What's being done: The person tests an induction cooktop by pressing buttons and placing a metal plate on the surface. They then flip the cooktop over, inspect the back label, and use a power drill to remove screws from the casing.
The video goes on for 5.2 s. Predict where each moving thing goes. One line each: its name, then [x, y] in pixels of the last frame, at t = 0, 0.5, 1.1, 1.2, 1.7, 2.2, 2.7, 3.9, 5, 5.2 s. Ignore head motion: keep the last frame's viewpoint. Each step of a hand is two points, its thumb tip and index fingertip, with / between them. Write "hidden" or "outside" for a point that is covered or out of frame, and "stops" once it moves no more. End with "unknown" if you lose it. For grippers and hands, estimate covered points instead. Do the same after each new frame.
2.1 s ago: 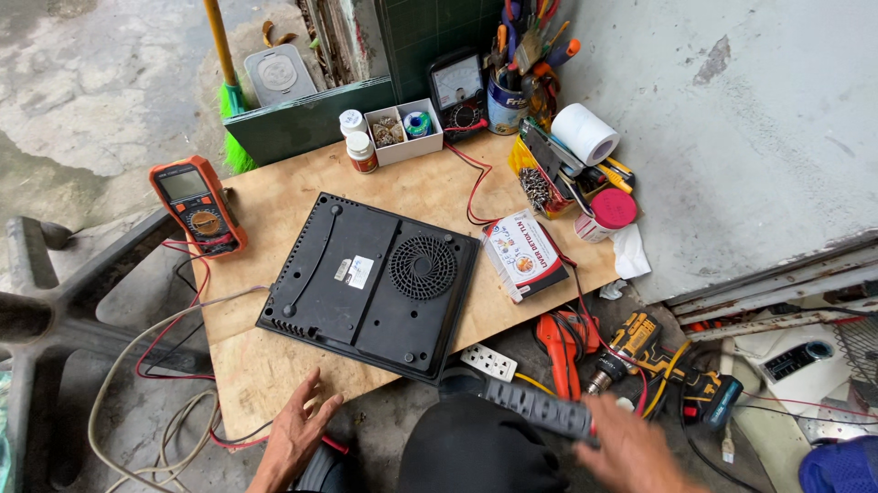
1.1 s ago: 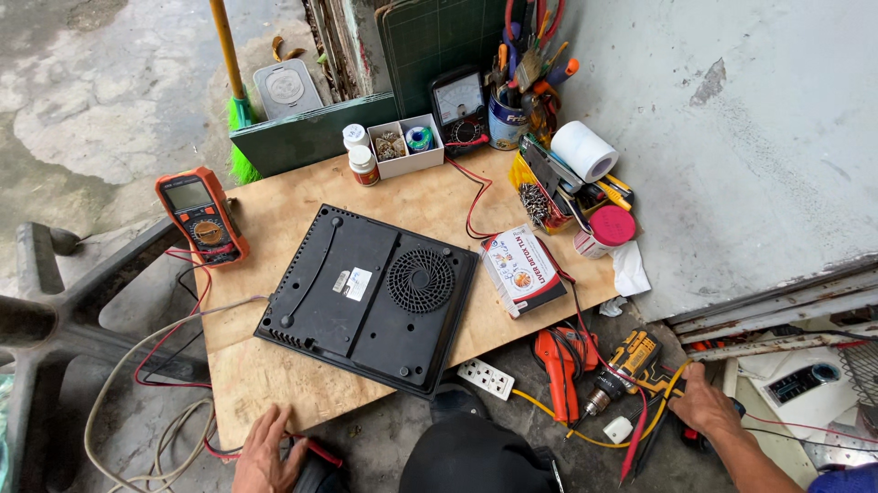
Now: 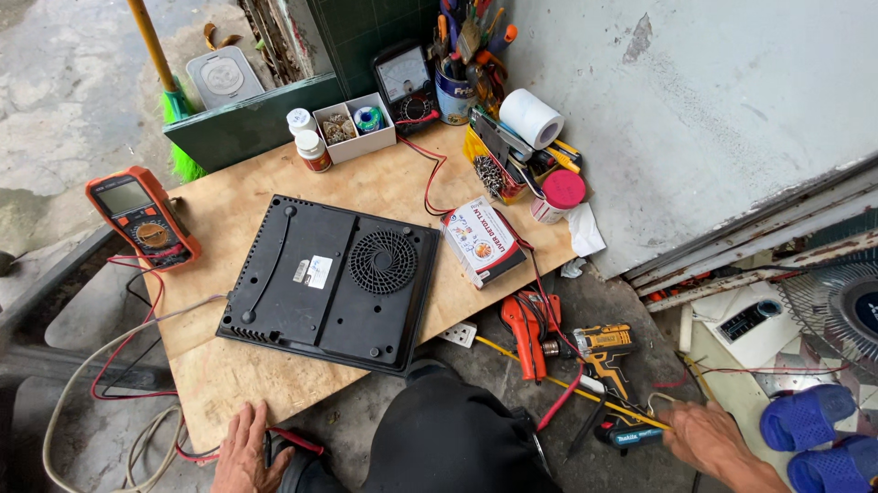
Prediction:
orange soldering gun with black cord: [528, 325] [528, 325] [528, 325] [528, 325] [528, 325] [528, 325] [528, 325] [551, 351] [438, 261] [370, 250]
small white socket with black cord: [590, 386] [590, 386] [590, 386] [581, 395] [580, 320] [563, 294] [563, 301] stops
white power strip with yellow cord: [458, 333] [469, 348] [473, 355] stops
red test probe with lead: [557, 405] [557, 405] [557, 405] [557, 405] [557, 405] [557, 405] [509, 338] [525, 421] hidden hidden
left hand: [295, 446]/[263, 396] [295, 450]/[262, 398] [292, 456]/[261, 403] [292, 457]/[261, 403] [292, 458]/[259, 403] [209, 393]/[215, 350] [421, 361]/[420, 339] [452, 338]/[450, 320] [416, 271]/[425, 242] [392, 273]/[342, 252]
right hand: [667, 428]/[666, 428] [657, 484]/[649, 469] [624, 353]/[627, 388] [618, 346]/[619, 372] [644, 301]/[636, 304] [541, 302]/[546, 296] [511, 370]/[507, 352] [567, 378]/[561, 394] [523, 269]/[470, 292] [496, 285]/[475, 275]

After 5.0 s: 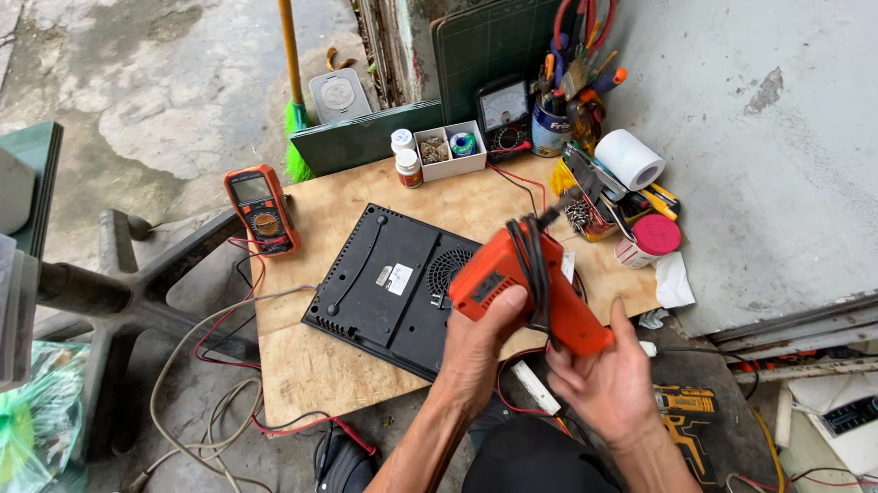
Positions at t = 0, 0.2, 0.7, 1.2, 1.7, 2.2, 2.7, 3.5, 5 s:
orange soldering gun with black cord: [528, 285] [470, 264] [437, 310] [411, 291] [377, 286] [363, 297] [435, 250] [427, 260] [613, 265]
left hand: [522, 290]/[526, 264] [496, 288]/[446, 262] [472, 301]/[420, 302] [380, 245]/[397, 261] [338, 242]/[366, 244] [346, 253]/[351, 271] [404, 245]/[406, 235] [394, 255]/[410, 241] [496, 387]/[505, 396]
right hand: [614, 308]/[554, 321] [585, 318]/[561, 305] [547, 284]/[527, 265] [534, 346]/[546, 359] [591, 343]/[601, 359] [691, 324]/[690, 330] [461, 343]/[470, 272] [560, 359]/[560, 325] [609, 289]/[627, 293]

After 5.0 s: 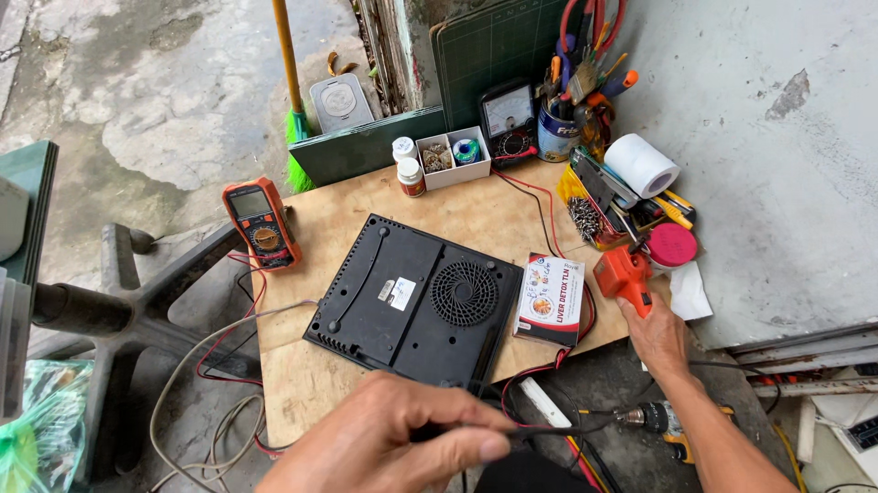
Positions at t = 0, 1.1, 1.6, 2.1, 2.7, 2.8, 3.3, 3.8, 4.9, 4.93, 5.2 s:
small white socket with black cord: [655, 364] [655, 364] [655, 364] [655, 364] [655, 364] [655, 364] [652, 367] [725, 393] [713, 408] [710, 407] [723, 404]
left hand: [499, 441]/[509, 445] [510, 260]/[531, 278] [480, 337]/[490, 348] [522, 364]/[515, 340] [543, 286]/[528, 292] [526, 284]/[509, 283] [578, 332]/[579, 348] [676, 396]/[667, 399] [698, 414]/[691, 421] [695, 413]/[689, 419] [704, 408]/[696, 417]
right hand: [620, 301]/[638, 305] [718, 481]/[694, 477] unknown

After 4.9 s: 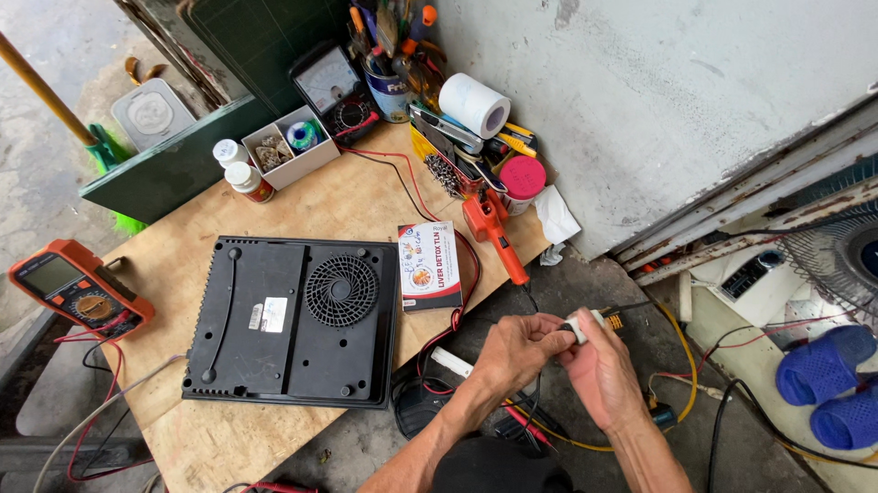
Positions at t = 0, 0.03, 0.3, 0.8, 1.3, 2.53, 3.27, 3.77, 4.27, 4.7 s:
yellow and black cordless drill: [613, 326] [613, 326] [613, 326] [613, 326] [613, 326] [613, 326] [589, 354] [544, 314] [452, 231] [78, 358]
small white socket with black cord: [584, 325] [582, 325] [590, 320] [800, 284] hidden [710, 304] [710, 304] hidden hidden hidden
left hand: [571, 336]/[569, 344] [569, 336]/[568, 342] [574, 329]/[571, 340] [480, 328]/[480, 326] [602, 268]/[596, 226] [612, 245]/[609, 201] [454, 382]/[459, 356] [312, 383]/[312, 380] [304, 391]/[319, 399] [285, 392]/[301, 407]
right hand: [581, 312]/[565, 317] [579, 312]/[565, 316] [583, 308]/[571, 314] [800, 272]/[793, 281] [626, 285]/[612, 274] [835, 378]/[845, 338] [595, 381]/[610, 373] unknown

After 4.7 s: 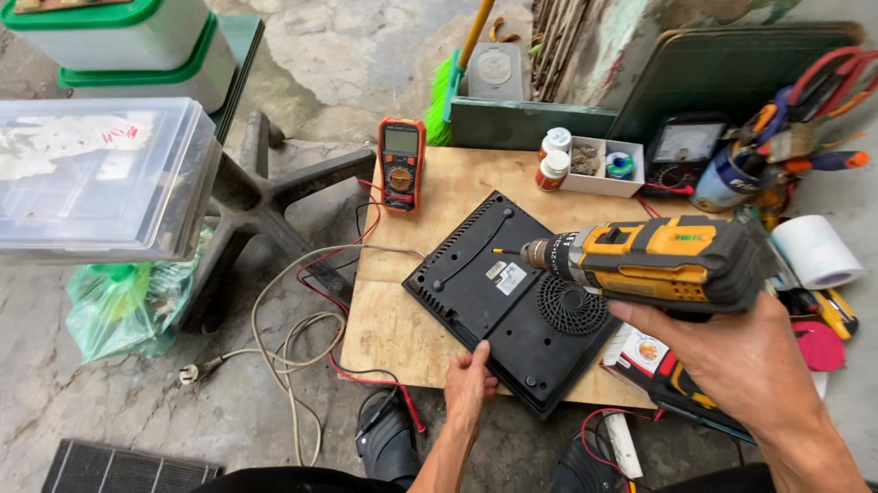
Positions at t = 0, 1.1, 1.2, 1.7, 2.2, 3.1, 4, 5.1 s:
yellow and black cordless drill: [665, 281] [624, 250] [625, 255] [626, 271] [585, 289] [474, 247] [465, 247] [408, 280]
left hand: [480, 342]/[473, 360] [415, 275]/[406, 279] [415, 277]/[407, 282] [416, 285]/[406, 289] [416, 293]/[407, 293] [420, 310]/[416, 301] [323, 316]/[308, 305] [428, 332]/[413, 312]
right hand: [615, 307]/[632, 261] [583, 288]/[597, 256] [584, 289]/[599, 256] [587, 294]/[603, 261] [568, 313]/[579, 284] [501, 293]/[534, 281] [488, 307]/[506, 297] [446, 307]/[477, 292]

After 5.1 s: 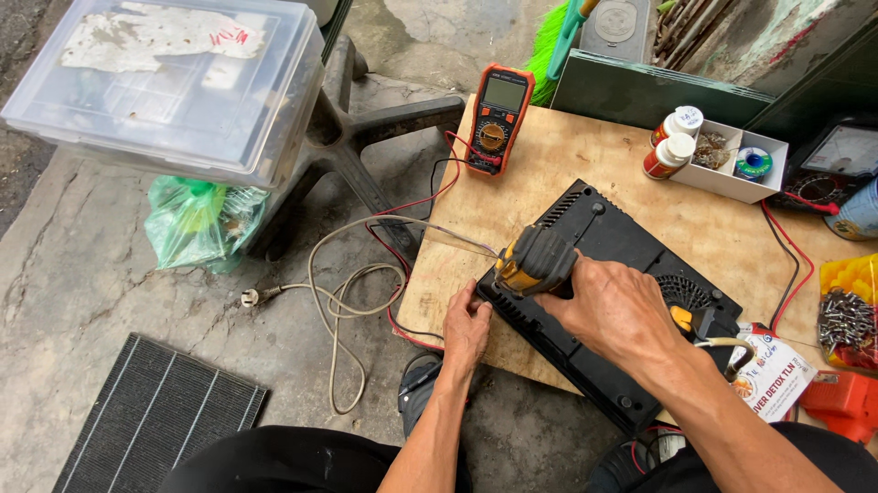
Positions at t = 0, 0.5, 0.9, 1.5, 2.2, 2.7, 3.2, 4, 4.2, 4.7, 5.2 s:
yellow and black cordless drill: [538, 264] [537, 272] [539, 264] [527, 264] [525, 260] [526, 259] [528, 261] [577, 266] [593, 265] [717, 178] [688, 167]
left hand: [487, 305]/[473, 280] [501, 300]/[490, 274] [499, 301]/[489, 273] [499, 302]/[487, 275] [496, 306]/[487, 277] [492, 306]/[486, 278] [489, 307]/[486, 278] [499, 298]/[487, 270] [500, 284]/[496, 271] [492, 235]/[492, 223] [542, 180]/[546, 182]
right hand: [538, 292]/[573, 281] [527, 309]/[540, 291] [530, 296]/[554, 289] [527, 295]/[535, 270] [520, 290]/[533, 250] [522, 286]/[531, 244] [526, 287]/[536, 236] [554, 310]/[577, 313] [566, 312]/[594, 326] [671, 210]/[673, 202] [651, 195]/[656, 208]

